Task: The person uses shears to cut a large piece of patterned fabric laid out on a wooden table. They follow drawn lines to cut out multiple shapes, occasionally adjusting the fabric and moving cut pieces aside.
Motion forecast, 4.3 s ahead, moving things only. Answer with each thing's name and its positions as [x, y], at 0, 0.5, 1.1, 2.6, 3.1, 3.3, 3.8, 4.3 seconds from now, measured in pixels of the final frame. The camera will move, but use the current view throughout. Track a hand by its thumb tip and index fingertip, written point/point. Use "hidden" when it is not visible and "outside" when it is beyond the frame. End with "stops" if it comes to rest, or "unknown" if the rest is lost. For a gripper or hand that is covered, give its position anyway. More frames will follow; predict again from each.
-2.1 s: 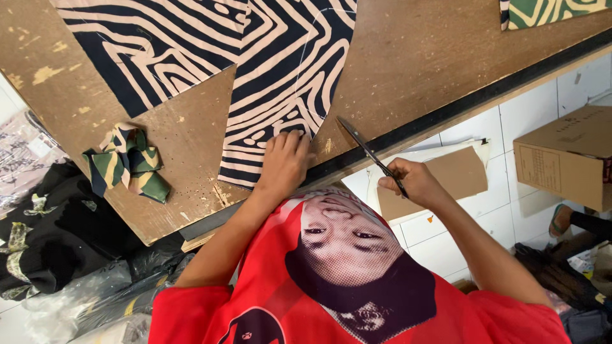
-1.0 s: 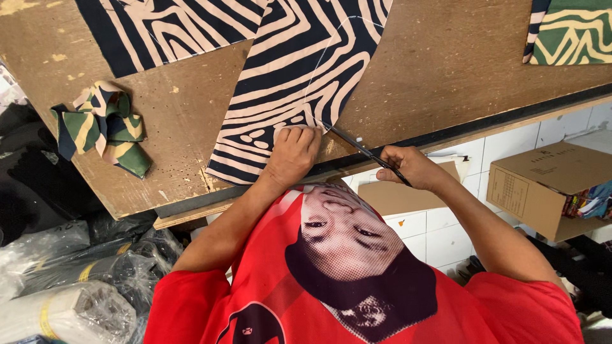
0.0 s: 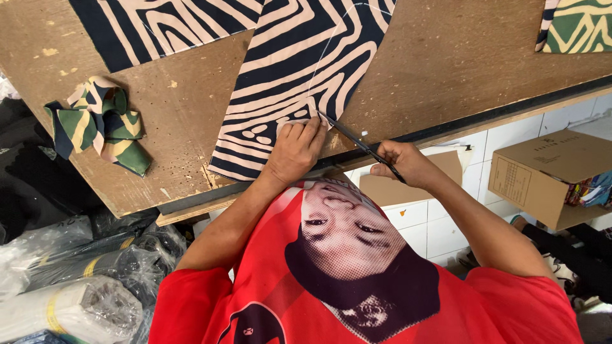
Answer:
black tailor's shears: [366, 149] [357, 154] [341, 158] [310, 159] [299, 166] [296, 163] [296, 129] [300, 116]
navy and cream striped fabric strip: [292, 69] [292, 70] [295, 70] [294, 62] [297, 49] stops
left hand: [318, 139]/[324, 121] [312, 142]/[321, 124] [311, 142]/[319, 129] [298, 133]/[306, 129] [285, 112]/[292, 72] [287, 117]/[289, 74] [286, 120]/[290, 80] [281, 121]/[291, 81]
right hand: [370, 170]/[383, 166] [359, 175]/[371, 172] [342, 182]/[353, 184] [299, 175]/[305, 178] [289, 167]/[291, 175] [286, 160]/[288, 171] [286, 146]/[286, 159] [290, 134]/[287, 147]

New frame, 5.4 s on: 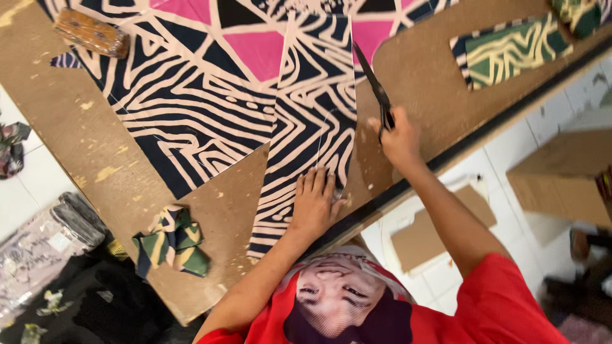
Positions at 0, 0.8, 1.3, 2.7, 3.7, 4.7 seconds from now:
black tailor's shears: [379, 93] [306, 2] [410, 28] [439, 184] [442, 174] [443, 147]
navy and cream striped fabric strip: [304, 134] [286, 138] [331, 145] [363, 145] [361, 146] [353, 155]
left hand: [340, 200]/[330, 172] [339, 180]/[339, 165] [354, 195]/[360, 178] [423, 168]/[423, 156] stops
right hand: [372, 123]/[387, 119] [330, 24]/[328, 8] [423, 57]/[426, 41] [456, 203]/[458, 204] [460, 187]/[464, 191] [470, 152]/[474, 149]

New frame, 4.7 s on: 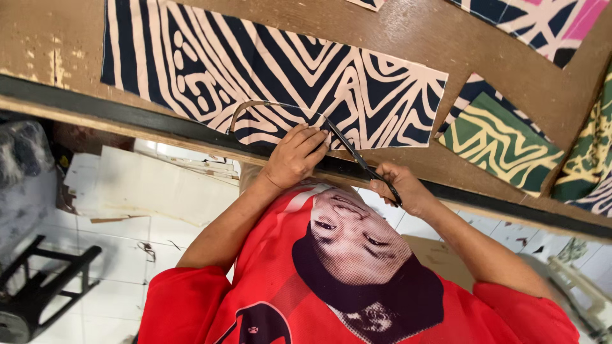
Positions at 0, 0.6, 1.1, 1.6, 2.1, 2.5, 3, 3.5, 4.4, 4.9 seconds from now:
black tailor's shears: [359, 158] [370, 139] [367, 129] [357, 127] [470, 109] [468, 124] [444, 136] [404, 115] [377, 77] [377, 77]
navy and cream striped fabric strip: [277, 76] [274, 74] [269, 71] [271, 70] [286, 75] [286, 75] [297, 78] [254, 59] [265, 10] outside
rounded green and navy fabric cutout: [270, 127] [276, 127] [275, 128] [275, 128] [154, 112] outside stops
left hand: [316, 157]/[327, 143] [319, 156]/[327, 143] [319, 156]/[325, 145] [321, 155]/[325, 145] [114, 104]/[109, 98] outside [279, 60]/[283, 44] [225, 51]/outside [262, 23]/[280, 0] outside
right hand: [370, 183]/[378, 186] [381, 159]/[394, 156] [377, 151]/[389, 142] [370, 150]/[385, 142] [447, 135]/[456, 138] [437, 139]/[457, 155] [416, 149]/[428, 161] [370, 135]/[388, 145] [299, 53]/[301, 34] outside

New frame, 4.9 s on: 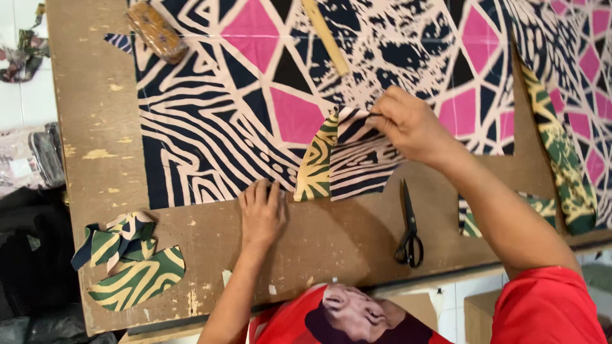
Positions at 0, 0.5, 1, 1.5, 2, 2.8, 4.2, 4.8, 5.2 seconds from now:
black tailor's shears: [410, 229] [410, 229] [414, 219] [416, 229] [441, 235] [522, 185] [512, 180] [517, 170] [518, 166]
navy and cream striped fabric strip: [352, 158] [329, 117] [311, 86] stops
left hand: [282, 196]/[275, 182] [277, 198]/[271, 181] [281, 197]/[277, 184] [277, 196]/[276, 184] [321, 196]/[324, 183] [502, 157]/[507, 145] [505, 153]/[510, 144] stops

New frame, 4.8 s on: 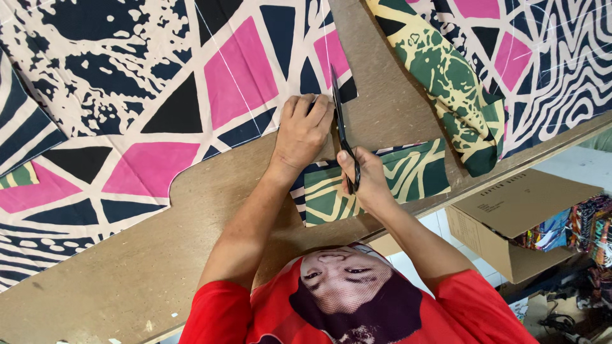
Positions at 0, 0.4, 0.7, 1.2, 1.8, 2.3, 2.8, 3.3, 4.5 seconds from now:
black tailor's shears: [342, 139] [343, 134] [347, 138] [353, 132] [342, 120] [339, 107] [337, 90] [336, 70] [339, 51]
left hand: [326, 118]/[330, 99] [324, 118]/[329, 99] [325, 119]/[328, 100] [346, 137]/[334, 110] [343, 137]/[330, 109] [344, 140]/[330, 116] [344, 140]/[332, 106] [349, 134]/[336, 106] [349, 134]/[341, 104]
right hand: [341, 154]/[345, 168] [339, 149]/[343, 162] [345, 156]/[349, 170] [356, 150]/[357, 163] [343, 135]/[344, 150] [339, 121]/[341, 139] [339, 100]/[339, 120] [338, 82]/[338, 102] [336, 67]/[340, 83]

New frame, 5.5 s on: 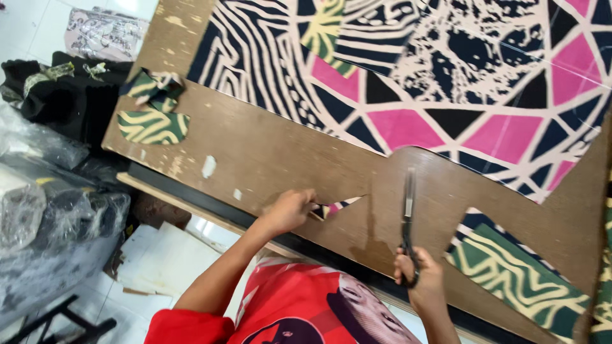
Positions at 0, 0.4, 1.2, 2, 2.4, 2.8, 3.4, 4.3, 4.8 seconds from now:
black tailor's shears: [407, 227] [298, 188] [308, 197] [385, 198] [288, 191] [226, 161] [226, 130] [221, 111] [219, 85]
pink and black triangular fabric scrap: [333, 207] [267, 178] stops
brown wrapped fabric weight: hidden hidden outside [440, 39] [413, 56] stops
left hand: [315, 206]/[314, 204] [233, 137]/[223, 138] outside [432, 69]/[440, 26] [213, 84]/[214, 67] [190, 81]/[197, 79] [201, 85]/[209, 73] stops
right hand: [400, 256]/[399, 251] [290, 207]/[293, 209] [288, 206]/[291, 210] [359, 207]/[363, 210] [282, 207]/[282, 205] [222, 171]/[222, 180] [217, 142]/[225, 155] [211, 118]/[218, 134] [208, 94]/[216, 110]

